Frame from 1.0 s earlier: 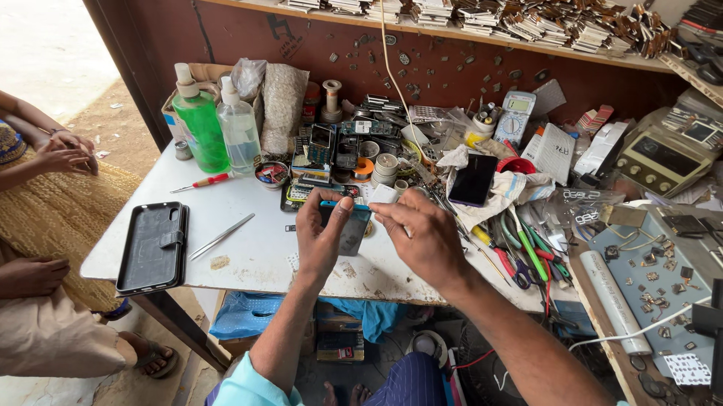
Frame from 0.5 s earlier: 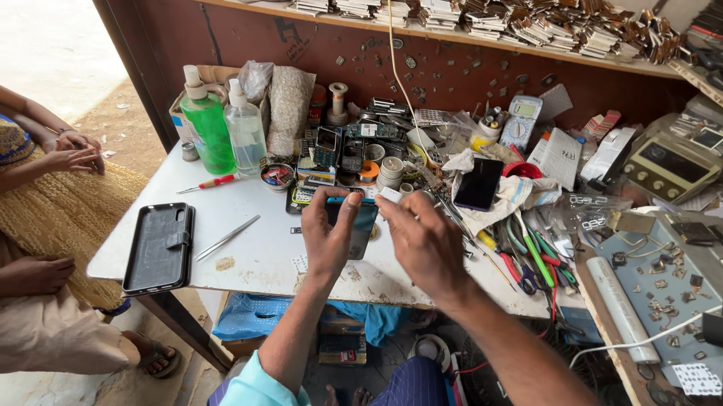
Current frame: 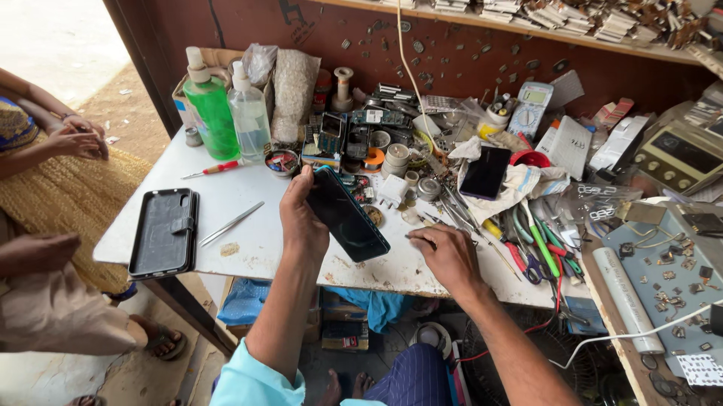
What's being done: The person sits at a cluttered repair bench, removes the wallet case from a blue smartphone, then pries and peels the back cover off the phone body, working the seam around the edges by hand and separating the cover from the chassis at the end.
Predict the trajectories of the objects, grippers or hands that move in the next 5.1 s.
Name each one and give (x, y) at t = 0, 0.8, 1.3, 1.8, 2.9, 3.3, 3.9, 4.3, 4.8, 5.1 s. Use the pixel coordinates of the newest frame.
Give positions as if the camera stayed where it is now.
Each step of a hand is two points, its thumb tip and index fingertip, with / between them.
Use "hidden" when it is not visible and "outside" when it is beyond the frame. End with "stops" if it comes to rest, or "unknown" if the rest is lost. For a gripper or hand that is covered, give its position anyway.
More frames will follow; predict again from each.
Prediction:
smartphone body with black screen: (346, 214) (335, 215) (339, 220) (335, 217) (339, 212) (340, 212) (337, 213) (339, 214) (339, 195) (342, 194)
blue phone back cover: (355, 206) (341, 213) (344, 216) (342, 213) (343, 207) (344, 207) (352, 211) (352, 210) (346, 178) (353, 185)
left hand: (304, 172)/(310, 170) (344, 220)/(301, 186) (349, 226)/(302, 195) (354, 229)/(298, 185) (373, 226)/(295, 177) (372, 228)/(296, 177) (364, 228)/(294, 180) (369, 230)/(294, 178) (355, 222)/(305, 159) (338, 219)/(320, 161)
right hand: (412, 240)/(411, 228) (363, 265)/(358, 234) (374, 256)/(363, 234) (371, 247)/(366, 214) (351, 183)/(338, 160) (349, 182)/(338, 163) (354, 203)/(345, 165) (361, 196)/(345, 165) (370, 185)/(353, 157) (381, 203)/(362, 170)

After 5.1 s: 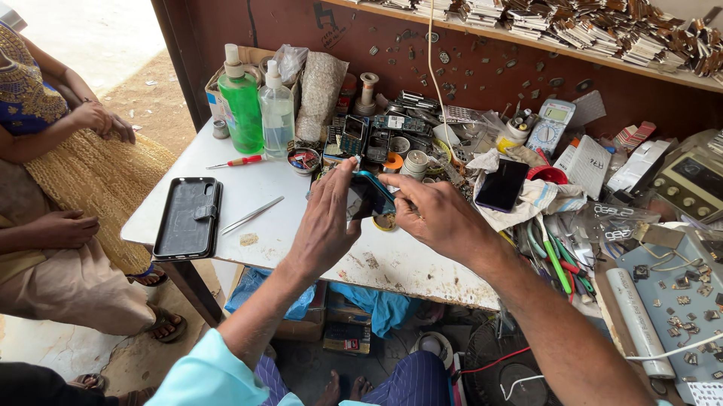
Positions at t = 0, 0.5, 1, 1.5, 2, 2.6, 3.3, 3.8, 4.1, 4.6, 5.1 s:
smartphone body with black screen: (364, 195) (356, 198) (357, 201) (369, 200) (371, 202) (371, 207) (358, 220) (346, 227) (339, 227) stops
blue phone back cover: (375, 187) (372, 183) (375, 186) (386, 190) (387, 195) (390, 206) (368, 219) (365, 223) (367, 225) stops
left hand: (356, 219)/(345, 161) (350, 209)/(362, 166) (350, 217)/(369, 170) (355, 228)/(356, 165) (377, 235)/(346, 162) (382, 242)/(347, 168) (364, 230)/(356, 201) (347, 233)/(337, 185) (332, 231)/(348, 192) (352, 229)/(355, 208) (350, 236)/(354, 208)
right hand: (401, 206)/(385, 173) (396, 199)/(382, 161) (398, 188)/(387, 175) (402, 187)/(388, 169) (403, 194)/(392, 172) (404, 191)/(393, 173) (380, 270)/(377, 230) (389, 265)/(380, 235) (392, 264)/(382, 236) (393, 264)/(382, 237) (376, 271)/(388, 221)

